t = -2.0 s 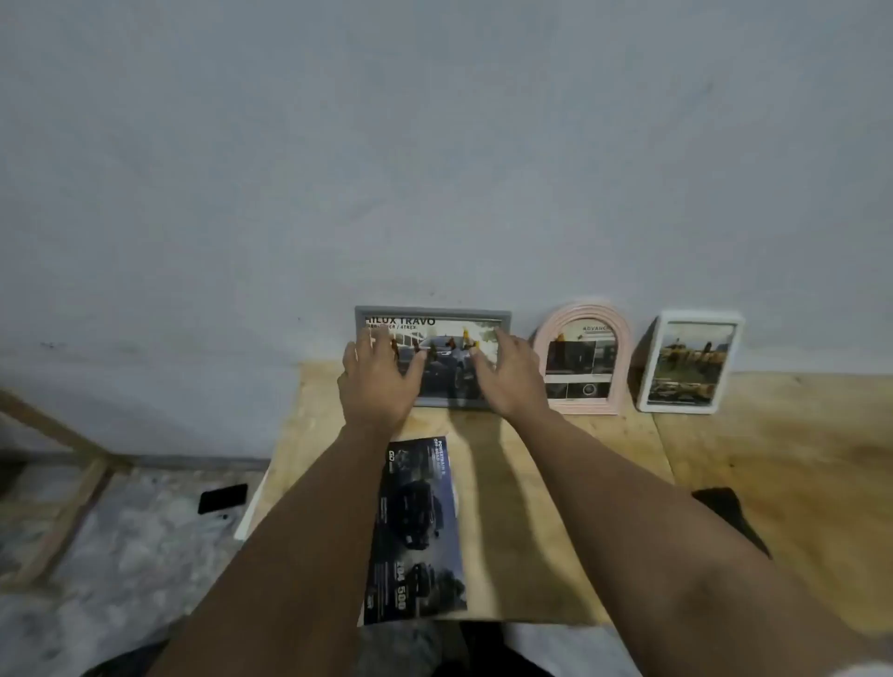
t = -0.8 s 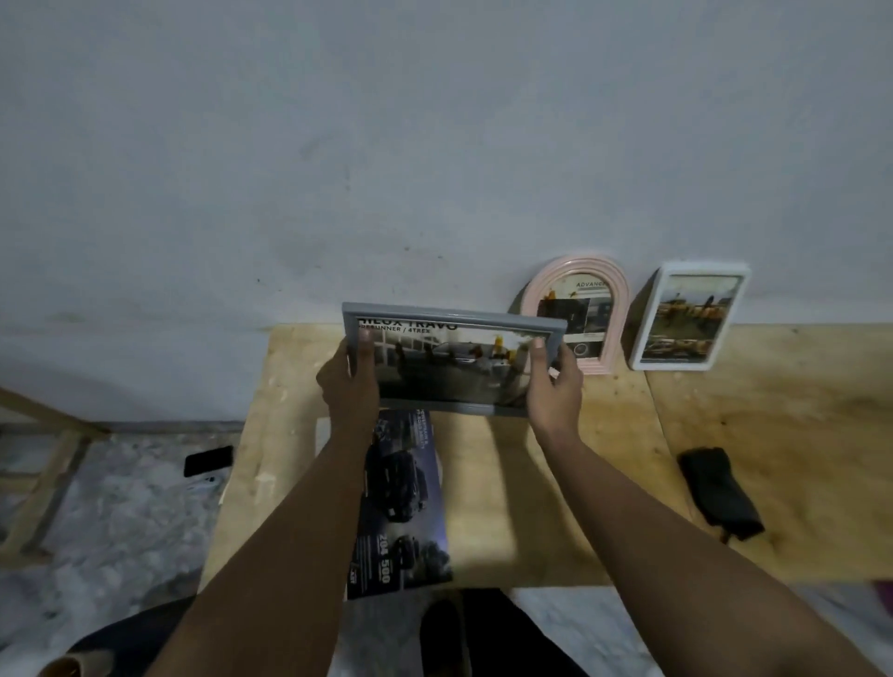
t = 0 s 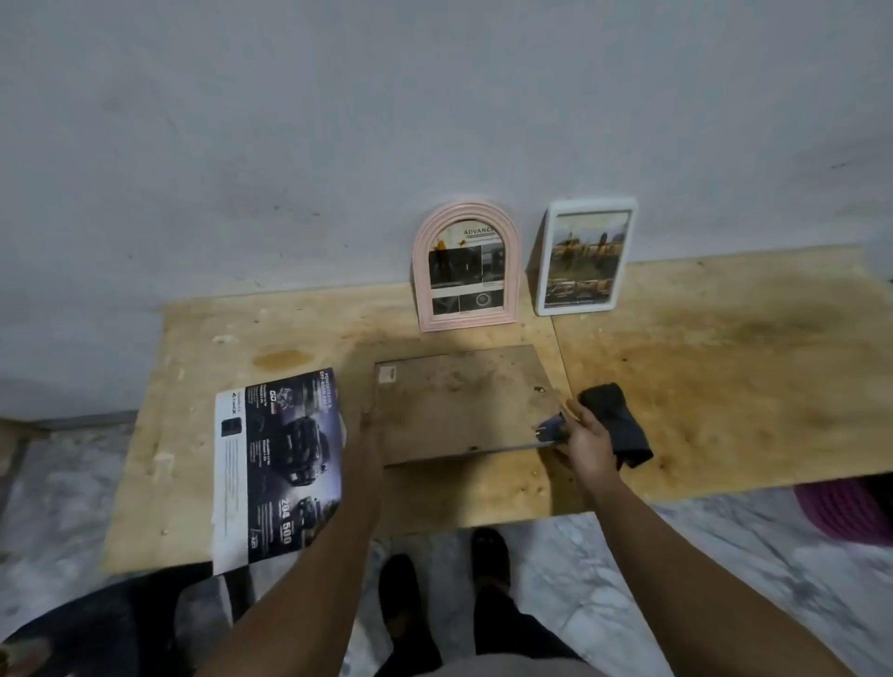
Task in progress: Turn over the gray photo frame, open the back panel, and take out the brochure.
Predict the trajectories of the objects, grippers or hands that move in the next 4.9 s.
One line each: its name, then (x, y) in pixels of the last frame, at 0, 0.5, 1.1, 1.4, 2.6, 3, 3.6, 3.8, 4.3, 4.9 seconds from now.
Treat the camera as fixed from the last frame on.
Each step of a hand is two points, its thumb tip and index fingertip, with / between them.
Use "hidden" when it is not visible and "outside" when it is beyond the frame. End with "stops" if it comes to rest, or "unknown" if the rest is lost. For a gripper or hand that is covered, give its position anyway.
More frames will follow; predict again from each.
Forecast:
brown back panel: (466, 405) (467, 423) (464, 421) (463, 421) (464, 421) (478, 416) (468, 426) (467, 426) (479, 426) (546, 413)
left hand: (373, 408)/(389, 429) (408, 423)/(387, 430) (413, 430)/(391, 426) (420, 431)/(391, 427) (433, 439)/(386, 430) (440, 443)/(398, 428) (420, 457)/(386, 433) stops
right hand: (567, 426)/(569, 408) (553, 439)/(559, 428) (552, 436)/(548, 434) (551, 438)/(544, 440) (543, 454)/(539, 448) (527, 444)/(522, 447) (543, 444)/(559, 467) (545, 438)/(555, 439) (564, 432)/(566, 440) (646, 410)/(641, 402)

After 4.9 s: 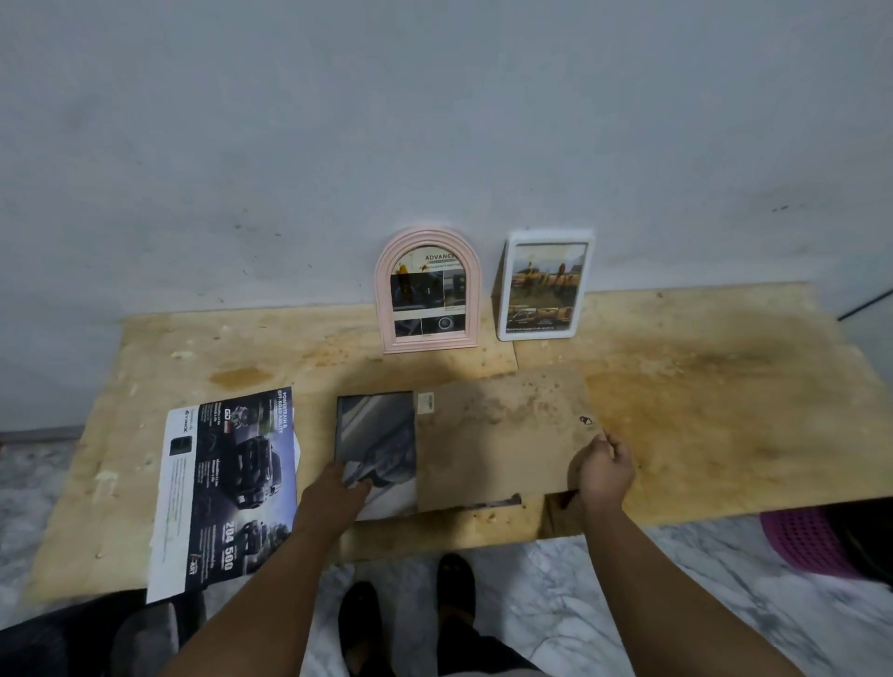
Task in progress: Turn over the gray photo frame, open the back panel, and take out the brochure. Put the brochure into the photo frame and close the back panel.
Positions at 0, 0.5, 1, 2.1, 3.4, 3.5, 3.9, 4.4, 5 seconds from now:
brown back panel: (505, 438) (627, 382) stops
brochure with car seat picture: (384, 454) (384, 454) (384, 454) (428, 447) (86, 527) (94, 521) (102, 506) (123, 492) (120, 492)
brochure with black trucks and dashboard pictures: (225, 489) (225, 489) (225, 489) (225, 489) (225, 489) (225, 489) (247, 476) (243, 480) (323, 415)
left hand: (369, 479)/(349, 466) (371, 478)/(343, 459) (370, 480)/(354, 465) (368, 478)/(357, 471) (78, 614)/(44, 605) (77, 609)/(42, 591) (124, 564)/(77, 531) (132, 555)/(97, 519) (239, 438)/(261, 452)
right hand: (599, 438)/(594, 431) (725, 397)/(727, 390) (550, 426)/(541, 415) (517, 455)/(514, 427) (181, 450)/(194, 414) (202, 477)/(213, 419) (239, 467)/(259, 406) (255, 448)/(273, 387) (353, 396)/(365, 399)

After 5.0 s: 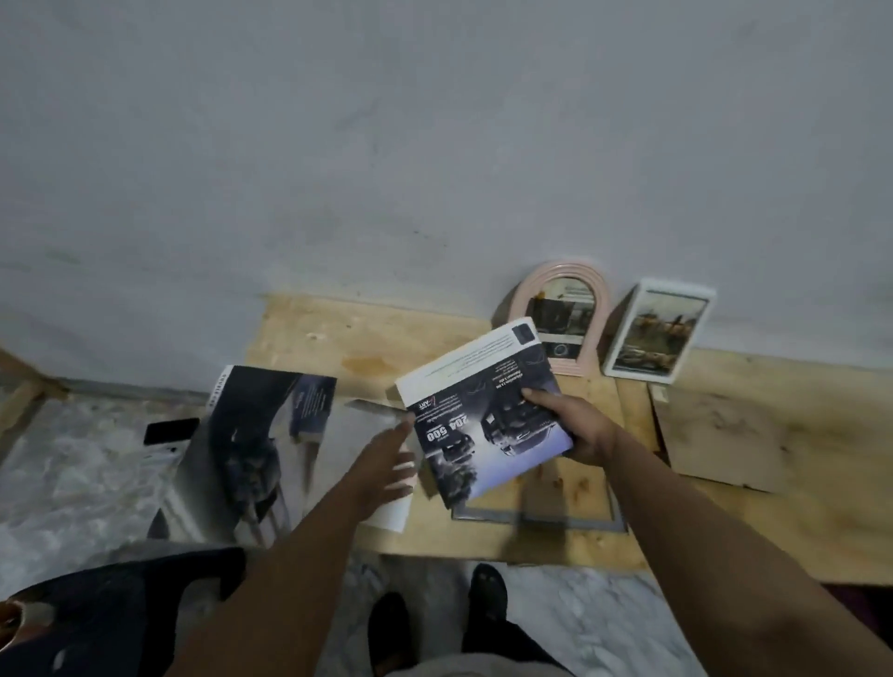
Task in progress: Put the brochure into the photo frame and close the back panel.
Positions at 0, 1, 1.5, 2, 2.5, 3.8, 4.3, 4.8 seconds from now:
brown back panel: (723, 438) (723, 438) (723, 438) (723, 438) (702, 452) (579, 454) (524, 470) (521, 472)
brochure with black trucks and dashboard pictures: (484, 412) (544, 467) (546, 464) (535, 465) (535, 465) (535, 465) hidden hidden
left hand: (416, 419)/(414, 437) (485, 470)/(468, 446) (486, 476)/(469, 446) (486, 475)/(465, 446) (478, 473)/(463, 448) (487, 474)/(470, 469) (478, 477)/(455, 446) (474, 464)/(457, 457)
right hand: (520, 400)/(515, 405) (604, 482)/(614, 449) (594, 480)/(610, 447) (674, 446)/(676, 448) (757, 453)/(790, 467) (683, 450)/(692, 444) (614, 481)/(632, 473) (594, 490)/(620, 472)

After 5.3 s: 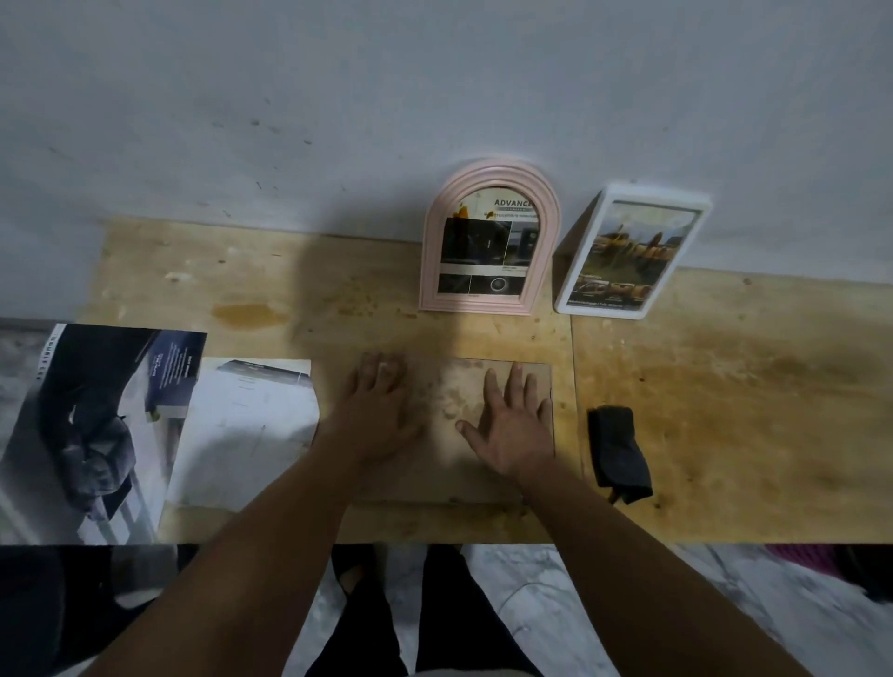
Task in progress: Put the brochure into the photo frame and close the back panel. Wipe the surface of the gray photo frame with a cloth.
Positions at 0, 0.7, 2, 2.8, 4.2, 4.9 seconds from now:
gray photo frame: (452, 431) (452, 431) (452, 436) (478, 387) (460, 410) (456, 409)
brochure with black trucks and dashboard pictures: hidden hidden hidden (478, 387) (460, 410) (456, 409)
black cloth: (619, 452) (619, 452) (619, 452) (619, 452) (547, 436) (407, 390)
left hand: (420, 418)/(406, 364) (427, 424)/(407, 363) (386, 479)/(369, 436) (357, 375)/(366, 394) (405, 455)/(394, 433) (406, 481)/(357, 408)
right hand: (460, 419)/(494, 370) (467, 419)/(500, 369) (536, 457)/(554, 431) (603, 366)/(595, 373) (546, 441)/(527, 418) (406, 395)/(407, 366)

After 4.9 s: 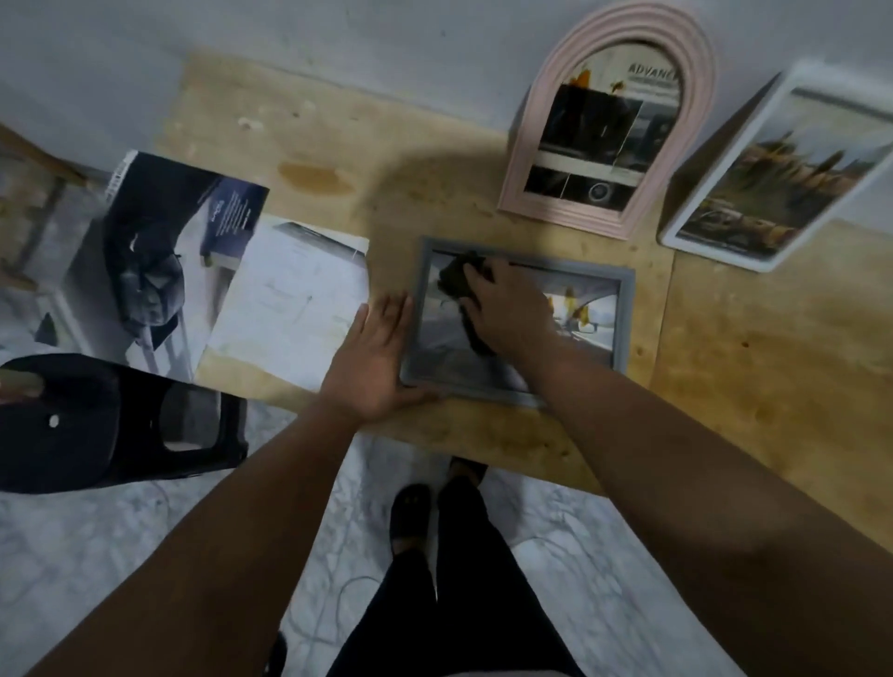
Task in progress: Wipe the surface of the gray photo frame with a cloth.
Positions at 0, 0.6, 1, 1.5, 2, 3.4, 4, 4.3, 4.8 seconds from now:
black cloth: (467, 290) (441, 347) (450, 293) (483, 356) (488, 265) (491, 322) (516, 307) (511, 373) (506, 358)
right hand: (465, 296)/(472, 267) (452, 362)/(446, 341) (457, 301)/(459, 284) (496, 330)/(486, 331) (482, 264)/(479, 247) (490, 332)/(489, 318) (520, 311)/(516, 301) (513, 370)/(506, 373) (512, 370)/(509, 353)

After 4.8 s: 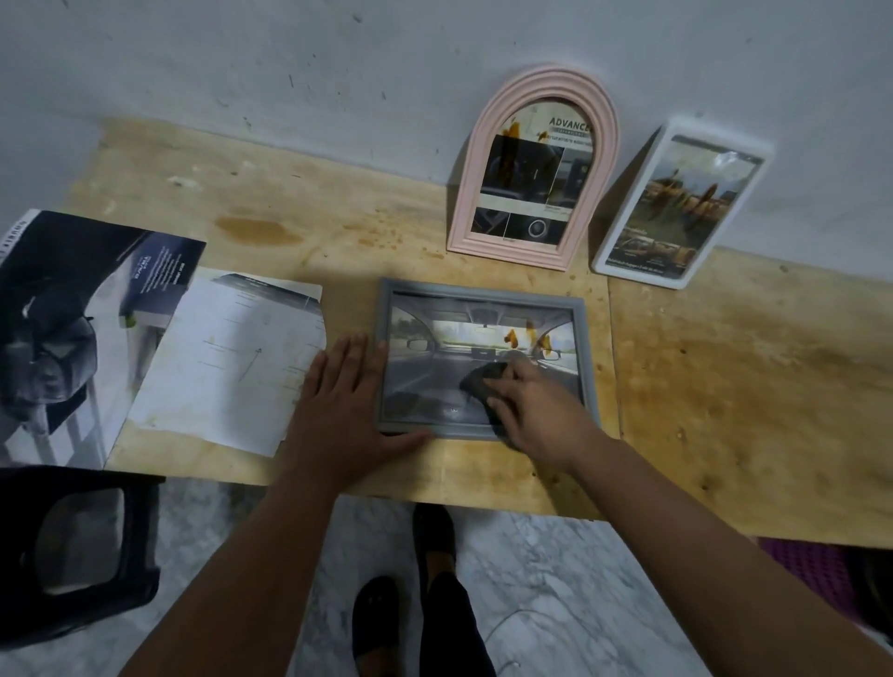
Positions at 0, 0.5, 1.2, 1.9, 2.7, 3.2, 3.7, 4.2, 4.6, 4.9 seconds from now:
black cloth: (484, 385) (484, 380) (508, 385) (521, 394) (562, 313) (533, 383) (494, 398) (536, 328) (501, 388) (496, 349)
right hand: (492, 397)/(484, 383) (499, 406)/(492, 373) (516, 404)/(504, 387) (534, 393)/(517, 380) (579, 311)/(570, 294) (553, 382)/(535, 365) (496, 425)/(492, 402) (551, 356)/(544, 323) (534, 397)/(508, 374) (510, 372)/(495, 350)

